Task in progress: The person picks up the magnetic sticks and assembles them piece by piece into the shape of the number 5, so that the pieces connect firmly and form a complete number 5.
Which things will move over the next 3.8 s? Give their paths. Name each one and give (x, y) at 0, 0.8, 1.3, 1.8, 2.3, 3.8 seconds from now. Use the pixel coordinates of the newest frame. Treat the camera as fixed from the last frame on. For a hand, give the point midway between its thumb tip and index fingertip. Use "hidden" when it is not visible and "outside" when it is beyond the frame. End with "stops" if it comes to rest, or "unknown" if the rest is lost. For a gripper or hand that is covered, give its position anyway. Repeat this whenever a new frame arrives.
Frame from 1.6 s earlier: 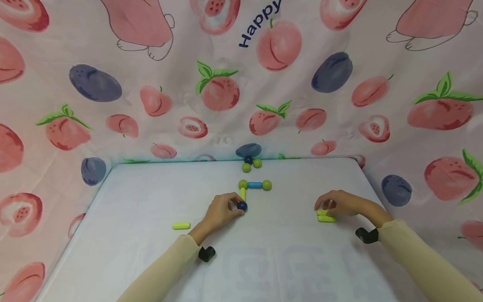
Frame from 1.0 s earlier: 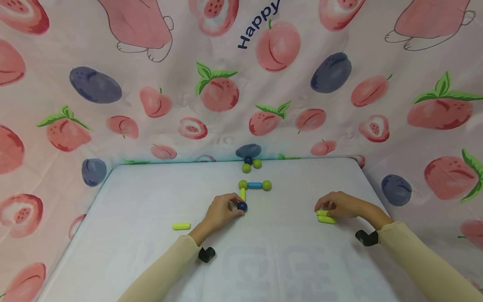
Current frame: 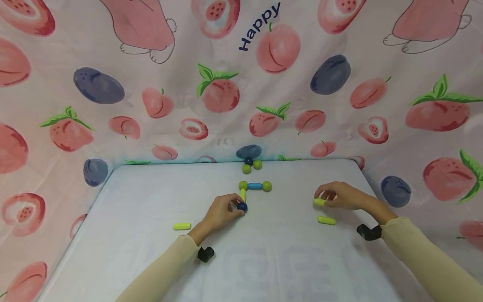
yellow-green magnetic stick: (321, 202) (304, 198) (285, 200) (269, 203) (258, 205) (254, 207)
right hand: (320, 202) (303, 198) (284, 200) (269, 202) (258, 205) (255, 205)

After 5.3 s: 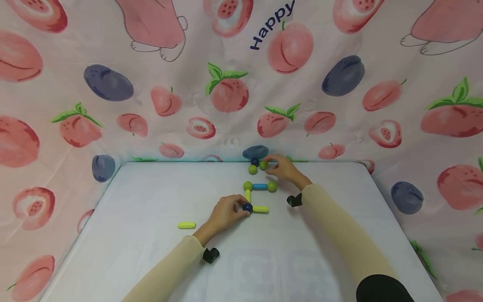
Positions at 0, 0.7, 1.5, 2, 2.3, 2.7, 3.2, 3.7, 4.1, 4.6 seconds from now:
green magnetic ball: (263, 165) (263, 165) (264, 165) (266, 165) (270, 165) (276, 170) (279, 184) (278, 200) (277, 204) (276, 204)
right hand: (266, 167) (265, 165) (265, 165) (267, 165) (270, 166) (276, 171) (280, 185) (278, 201) stops

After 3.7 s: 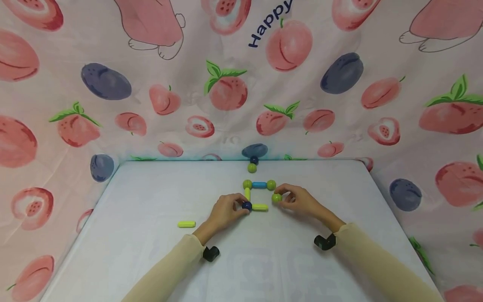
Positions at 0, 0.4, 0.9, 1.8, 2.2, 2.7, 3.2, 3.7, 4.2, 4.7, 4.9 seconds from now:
right hand: (277, 199) (277, 202) (276, 202) (274, 202) (274, 202) (277, 200) (302, 205) (319, 216) (326, 221) stops

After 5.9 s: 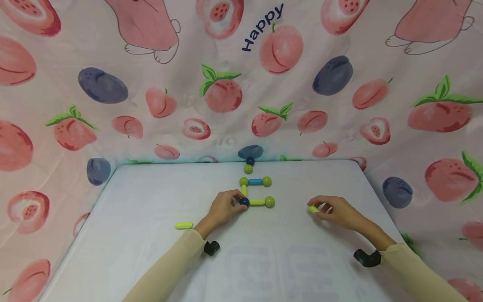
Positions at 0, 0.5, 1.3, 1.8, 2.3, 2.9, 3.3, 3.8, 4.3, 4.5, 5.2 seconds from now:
yellow-green magnetic stick: (314, 210) (300, 214) (279, 215) (274, 214) stops
right hand: (313, 210) (299, 213) (279, 214) (273, 214) (273, 211) (272, 212) (271, 214) (271, 214) (275, 212) (277, 207) (265, 183)

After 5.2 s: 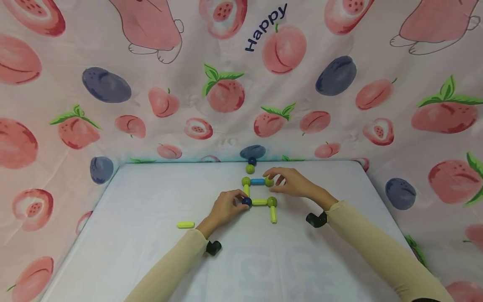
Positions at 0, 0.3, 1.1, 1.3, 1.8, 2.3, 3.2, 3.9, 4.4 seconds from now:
green magnetic ball: (251, 169) (251, 169) (251, 169) (250, 169) (250, 169) (250, 169) (255, 171) (268, 187) (274, 198)
right hand: (267, 183) (259, 174) (252, 168) (251, 168) (250, 169) (250, 170) (254, 171) (266, 188) (273, 199)

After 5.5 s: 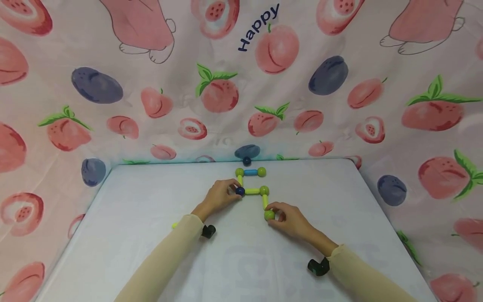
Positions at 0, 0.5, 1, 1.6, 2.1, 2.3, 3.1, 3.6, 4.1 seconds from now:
left hand: (243, 192) (254, 192) (265, 199) (269, 205) (270, 203) (269, 202) stops

